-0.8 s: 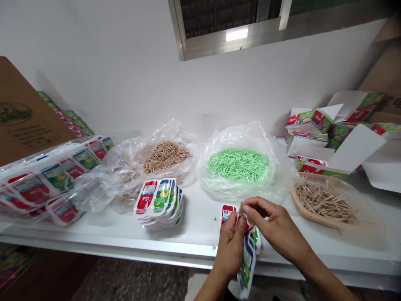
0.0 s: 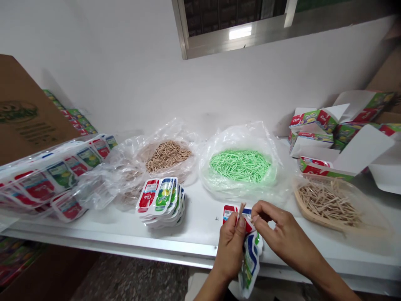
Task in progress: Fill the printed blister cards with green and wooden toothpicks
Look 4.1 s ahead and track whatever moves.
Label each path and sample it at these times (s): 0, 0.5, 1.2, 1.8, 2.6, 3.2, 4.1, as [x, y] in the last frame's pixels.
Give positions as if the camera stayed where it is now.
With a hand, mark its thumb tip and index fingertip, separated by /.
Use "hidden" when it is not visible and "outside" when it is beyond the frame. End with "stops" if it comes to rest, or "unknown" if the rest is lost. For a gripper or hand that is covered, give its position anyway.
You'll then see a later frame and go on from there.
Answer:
red and green printed twin pouch: [248, 255] [250, 256] [253, 250] [234, 217] [192, 209] [156, 196] [156, 191]
red and green printed twin pouch: [229, 213] [229, 213] [229, 213] [229, 213] [229, 213] [229, 213] [239, 230]
bunch of wooden toothpicks: [241, 209] [243, 213] [241, 212] [226, 201] hidden hidden hidden
left hand: [244, 219]/[250, 214] [247, 222]/[253, 230] [244, 221]/[250, 231] [219, 208]/[228, 206] [187, 215]/[188, 207] [148, 193]/[140, 183] [220, 217]/[219, 221]
right hand: [252, 217]/[253, 223] [249, 213]/[246, 217] [247, 211]/[243, 215] [259, 211]/[257, 213] [211, 194]/[209, 196] [168, 182]/[172, 179] [238, 203]/[242, 210]

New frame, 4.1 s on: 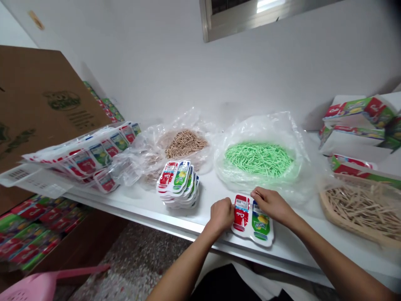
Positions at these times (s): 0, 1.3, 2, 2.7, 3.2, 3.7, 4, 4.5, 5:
red and green printed twin pouch: [252, 220] [256, 206] [255, 201] [242, 191] [248, 189] [232, 180] [232, 143] [245, 138] [250, 139]
bunch of green toothpicks: hidden hidden hidden hidden hidden hidden hidden [269, 145] [259, 145]
left hand: [233, 205]/[231, 209] [242, 194]/[238, 189] [259, 199]/[258, 196] [249, 185]/[246, 183] [257, 185]/[253, 184] [234, 171]/[234, 172] [234, 141]/[233, 146] [244, 135]/[245, 137] [247, 136]/[248, 138]
right hand: [253, 194]/[256, 202] [271, 198]/[271, 202] [272, 200]/[273, 207] [285, 154]/[284, 163] [275, 163]/[278, 167] [256, 165]/[259, 164] [264, 155]/[264, 158] [264, 149]/[264, 155] [259, 146]/[260, 152]

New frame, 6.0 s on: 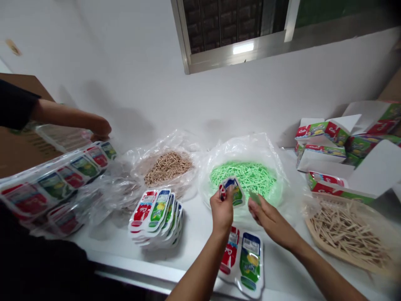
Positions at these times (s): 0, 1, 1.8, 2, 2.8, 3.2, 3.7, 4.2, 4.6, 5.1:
red and green printed twin pouch: [231, 191] [226, 266] [223, 272] [226, 272] [234, 298] [238, 290] [243, 292] [247, 297] [248, 300] outside
bunch of green toothpicks: [254, 198] [244, 257] [240, 256] [242, 261] [232, 250] [231, 249] [235, 250] [239, 252] [236, 254] [239, 259]
left hand: [233, 188]/[235, 191] [218, 272]/[228, 265] [214, 277]/[223, 270] [215, 279]/[225, 271] [237, 270]/[244, 271] [236, 265]/[244, 260] [240, 266]/[247, 266] [245, 270]/[252, 268] [244, 272]/[252, 272] [245, 277]/[254, 279]
right hand: [250, 202]/[249, 209] [254, 280]/[256, 278] [259, 267]/[247, 264] [253, 273]/[253, 276] [238, 254]/[242, 263] [246, 261]/[246, 264] [246, 258]/[244, 258] [247, 259]/[242, 252] [248, 260]/[245, 261] [249, 263]/[247, 268]

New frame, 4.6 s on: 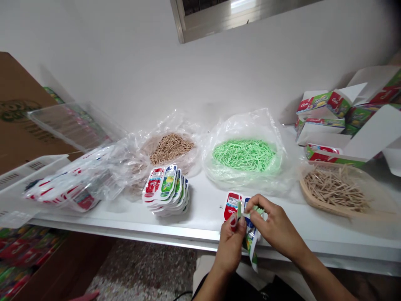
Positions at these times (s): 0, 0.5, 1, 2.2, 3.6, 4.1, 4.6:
red and green printed twin pouch: [250, 238] [250, 240] [251, 236] [249, 198] [254, 202] [256, 201] [253, 190]
bunch of green toothpicks: [239, 209] [242, 212] [245, 213] [266, 191] hidden hidden hidden
left hand: [247, 220]/[253, 221] [248, 223]/[254, 225] [250, 223]/[253, 235] [247, 199]/[251, 195] [252, 197]/[247, 205] [254, 197]/[251, 203] [253, 185]/[253, 191]
right hand: [250, 211]/[247, 213] [250, 213]/[249, 216] [247, 207]/[242, 209] [272, 195]/[270, 200] [306, 172]/[305, 168] [305, 167]/[303, 166] [346, 145]/[333, 154]

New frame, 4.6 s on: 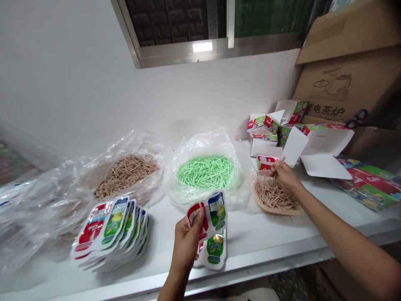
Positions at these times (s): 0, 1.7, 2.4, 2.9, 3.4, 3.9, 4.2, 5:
red and green printed twin pouch: [208, 217] [207, 215] [208, 214] [202, 235] [202, 240] [203, 237] [196, 241] [210, 246]
bunch of wooden toothpicks: [278, 168] [264, 172] [219, 235] [212, 222] [204, 225] [203, 224] [203, 232] [203, 232]
left hand: [206, 213]/[210, 217] [205, 212]/[211, 217] [207, 214]/[215, 217] [206, 233]/[210, 230] [202, 236]/[202, 223] [200, 235]/[203, 244] [197, 236]/[200, 247] [205, 247]/[212, 244]
right hand: [277, 160]/[272, 167] [267, 172]/[266, 175] [232, 234]/[224, 239] [227, 229]/[211, 222] [213, 228]/[215, 234] [206, 232]/[217, 236] [204, 242]/[217, 246] [218, 238]/[206, 235]

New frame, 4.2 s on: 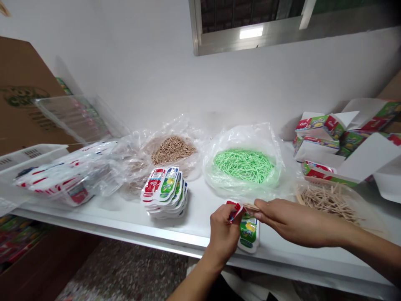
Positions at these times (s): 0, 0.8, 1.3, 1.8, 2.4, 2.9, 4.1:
red and green printed twin pouch: [239, 215] [254, 222] [259, 247] [257, 240] [258, 245] [259, 247] [262, 248]
bunch of wooden toothpicks: [251, 208] [248, 209] [248, 200] [244, 198] stops
left hand: [242, 211]/[242, 221] [250, 221]/[256, 221] [253, 215]/[257, 220] [248, 211]/[250, 218] [249, 213]/[252, 220] stops
right hand: [255, 216]/[263, 224] [264, 218]/[250, 213] [245, 205]/[244, 201] [248, 204]/[253, 212] [248, 202]/[252, 211] [250, 203]/[246, 205] [252, 206]/[255, 211]

